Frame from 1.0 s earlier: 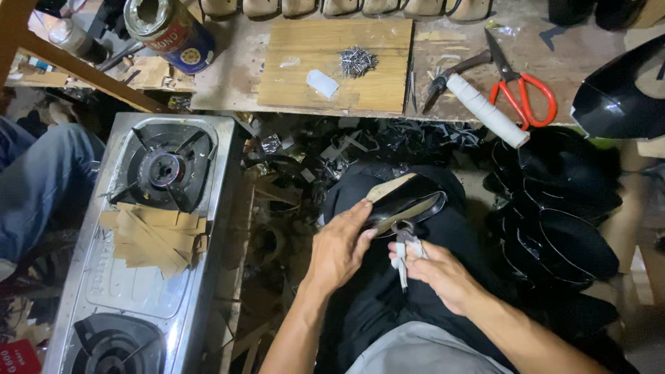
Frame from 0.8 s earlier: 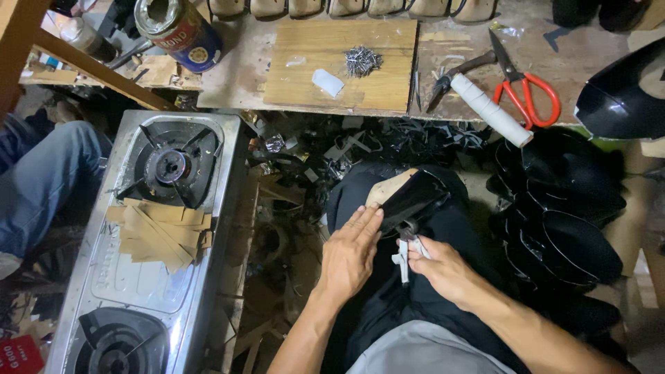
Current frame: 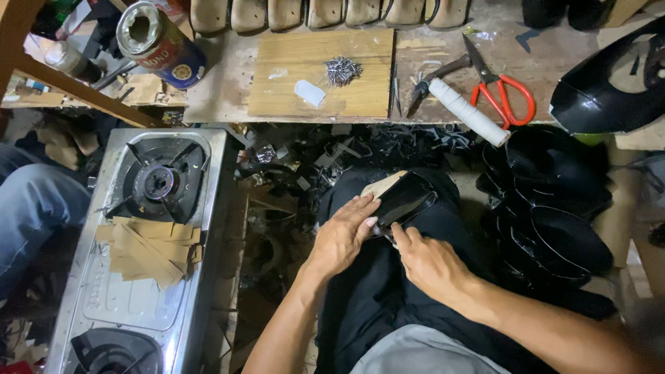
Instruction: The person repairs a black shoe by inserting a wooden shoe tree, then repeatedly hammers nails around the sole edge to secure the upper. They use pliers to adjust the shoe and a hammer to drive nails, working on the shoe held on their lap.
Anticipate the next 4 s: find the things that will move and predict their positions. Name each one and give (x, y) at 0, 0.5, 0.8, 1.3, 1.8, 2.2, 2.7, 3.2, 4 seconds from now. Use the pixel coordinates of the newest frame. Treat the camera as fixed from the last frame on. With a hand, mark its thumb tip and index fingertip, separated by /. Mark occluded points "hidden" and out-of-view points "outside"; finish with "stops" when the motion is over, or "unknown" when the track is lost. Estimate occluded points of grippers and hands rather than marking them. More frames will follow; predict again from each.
black shoe on a wooden last: (398, 202) (397, 194) (397, 191) (397, 189) (400, 191) (401, 190) (400, 191) (406, 197) (403, 189)
lasting pliers with white-wrapped handles: (393, 237) (399, 227) (407, 222) (407, 210) (449, 197) (429, 170) (451, 190) (425, 224) (434, 212)
left hand: (373, 223)/(375, 201) (374, 216)/(379, 195) (379, 213)/(384, 190) (388, 202)/(389, 181) (387, 197)/(390, 178) (389, 200)/(394, 180) (391, 202)/(392, 181) (398, 217)/(400, 190) (404, 202)/(402, 175)
right hand: (406, 249)/(400, 224) (408, 240)/(398, 213) (411, 234)/(405, 211) (419, 227)/(417, 207) (428, 211)/(443, 188) (417, 197)/(428, 155) (431, 204)/(440, 189) (428, 236)/(425, 226) (432, 222)/(434, 217)

